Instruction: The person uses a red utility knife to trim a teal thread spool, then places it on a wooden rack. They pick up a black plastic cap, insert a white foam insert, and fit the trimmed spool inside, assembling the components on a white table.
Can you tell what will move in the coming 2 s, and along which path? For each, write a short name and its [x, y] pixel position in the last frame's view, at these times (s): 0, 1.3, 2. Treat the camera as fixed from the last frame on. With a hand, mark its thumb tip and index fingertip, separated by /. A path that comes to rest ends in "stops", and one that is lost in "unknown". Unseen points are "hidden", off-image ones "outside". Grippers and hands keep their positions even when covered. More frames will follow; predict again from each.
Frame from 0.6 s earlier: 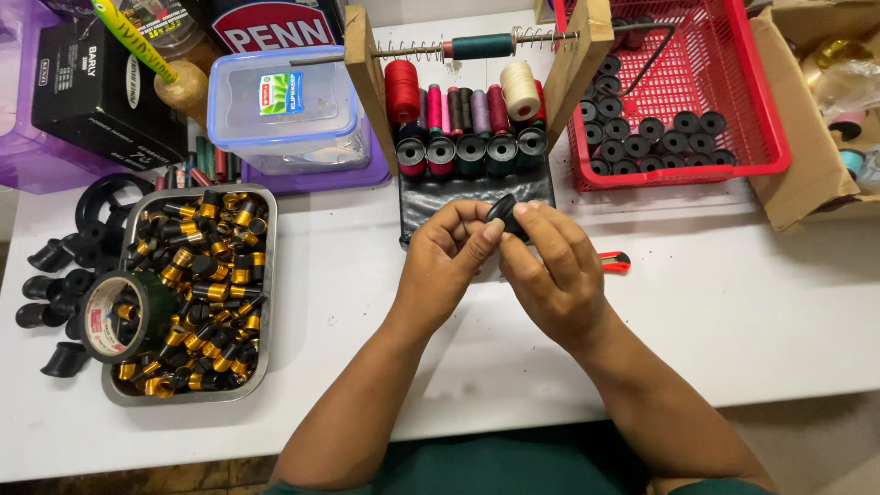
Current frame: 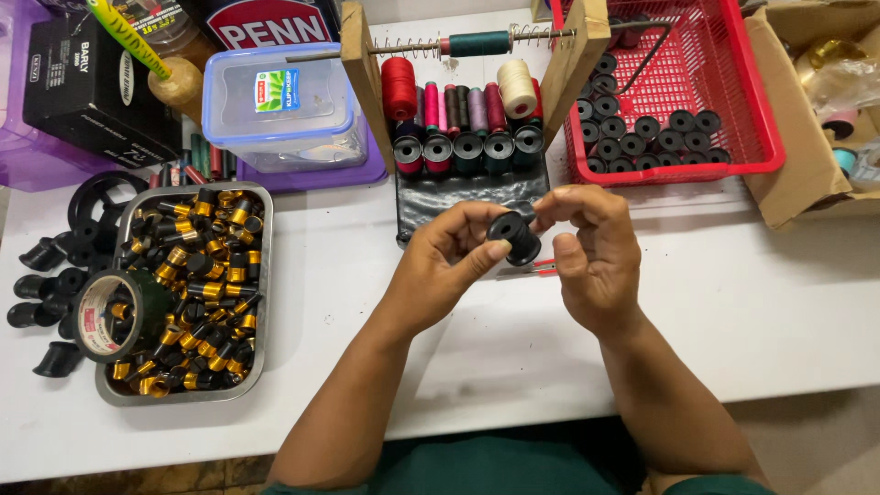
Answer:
black spool with teal thread: [514, 238] [528, 205] [506, 226]
left hand: [507, 244]/[508, 217] [513, 237]/[520, 199] [514, 246]/[493, 205]
right hand: [562, 236]/[559, 197] [518, 230]/[546, 195] [497, 256]/[519, 206]

